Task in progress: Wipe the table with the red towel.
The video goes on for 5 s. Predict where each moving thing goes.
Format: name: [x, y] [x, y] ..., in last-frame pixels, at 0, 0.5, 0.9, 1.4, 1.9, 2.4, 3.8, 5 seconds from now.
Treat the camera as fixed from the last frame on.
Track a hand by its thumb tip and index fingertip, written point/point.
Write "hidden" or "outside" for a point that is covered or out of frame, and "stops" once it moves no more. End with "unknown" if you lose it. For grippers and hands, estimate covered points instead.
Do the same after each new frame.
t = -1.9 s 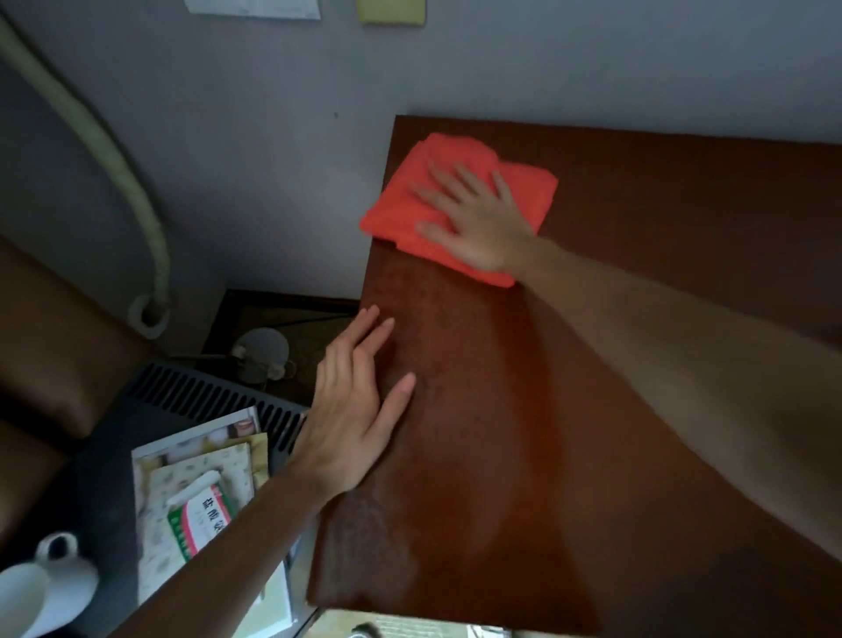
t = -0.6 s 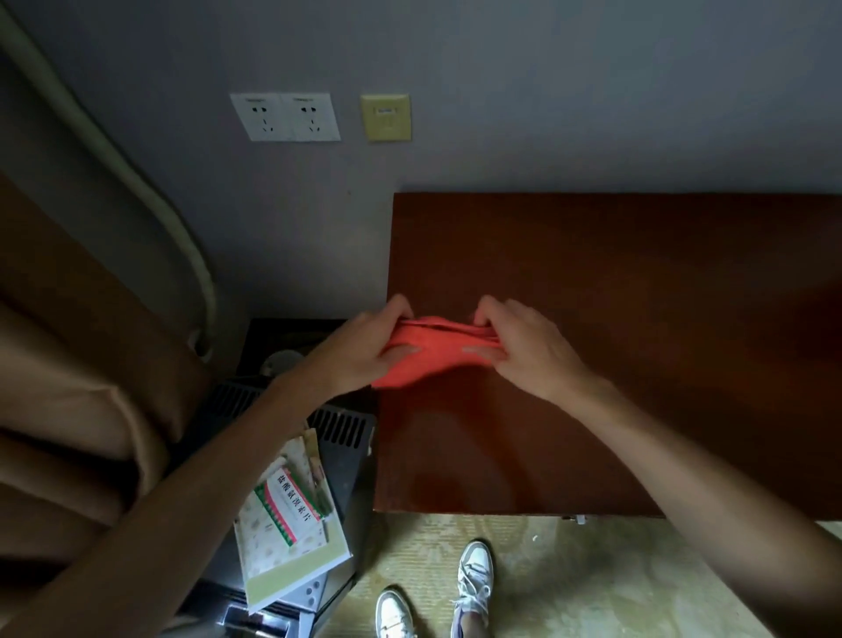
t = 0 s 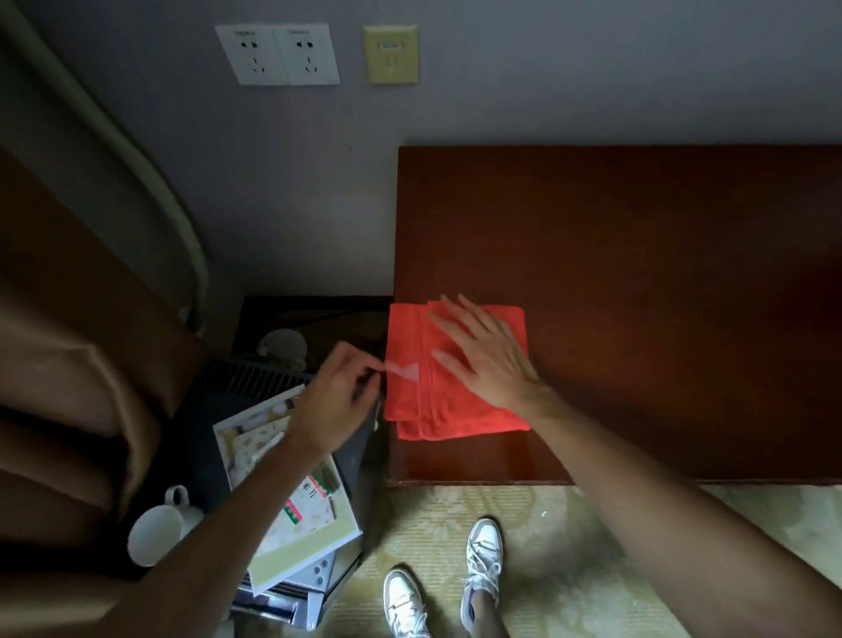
red towel: [457, 371] [448, 436] [444, 261] [438, 179] [530, 406] [533, 272] [643, 332] [769, 440]
left hand: [378, 378]/[383, 370] [357, 366]/[359, 358] [382, 313]/[376, 301] [412, 310]/[398, 300] [430, 330]/[425, 313] [481, 335]/[461, 310] [573, 344]/[551, 318] [669, 359]/[657, 337]
right hand: [437, 355]/[435, 321] [417, 461]/[403, 399] [421, 263]/[403, 232] [413, 179]/[409, 148] [496, 419]/[499, 355] [516, 276]/[495, 238] [633, 345]/[600, 305] [751, 475]/[726, 404]

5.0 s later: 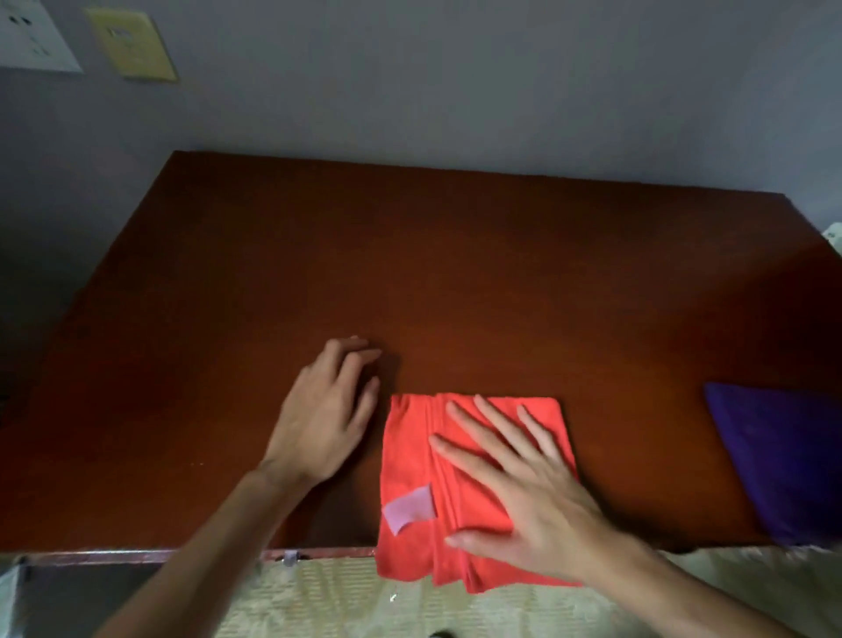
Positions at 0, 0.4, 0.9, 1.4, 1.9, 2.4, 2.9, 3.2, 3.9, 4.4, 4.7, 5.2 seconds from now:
red towel: [476, 489] [484, 283] [495, 207] [589, 488] [591, 325] [591, 207] [676, 297] [697, 313] [692, 212] [815, 342] [809, 322] [765, 221]
left hand: [373, 383]/[376, 357] [422, 363]/[408, 338] [424, 366]/[418, 334] [426, 371]/[414, 344] [547, 337]/[529, 312] [556, 335]/[535, 306] [557, 337]/[530, 313] [622, 326]/[600, 317] [690, 301]/[657, 280] [706, 314]/[682, 296] [758, 308]/[710, 287] [749, 315]/[710, 289]
right hand: [450, 538]/[434, 441] [475, 284]/[448, 252] [473, 201]/[483, 176] [564, 505]/[561, 423] [581, 321]/[552, 286] [579, 202]/[571, 179] [672, 291]/[662, 258] [686, 314]/[662, 274] [691, 208]/[673, 186] [810, 339]/[791, 299] [798, 321]/[769, 284] [766, 213]/[733, 195]

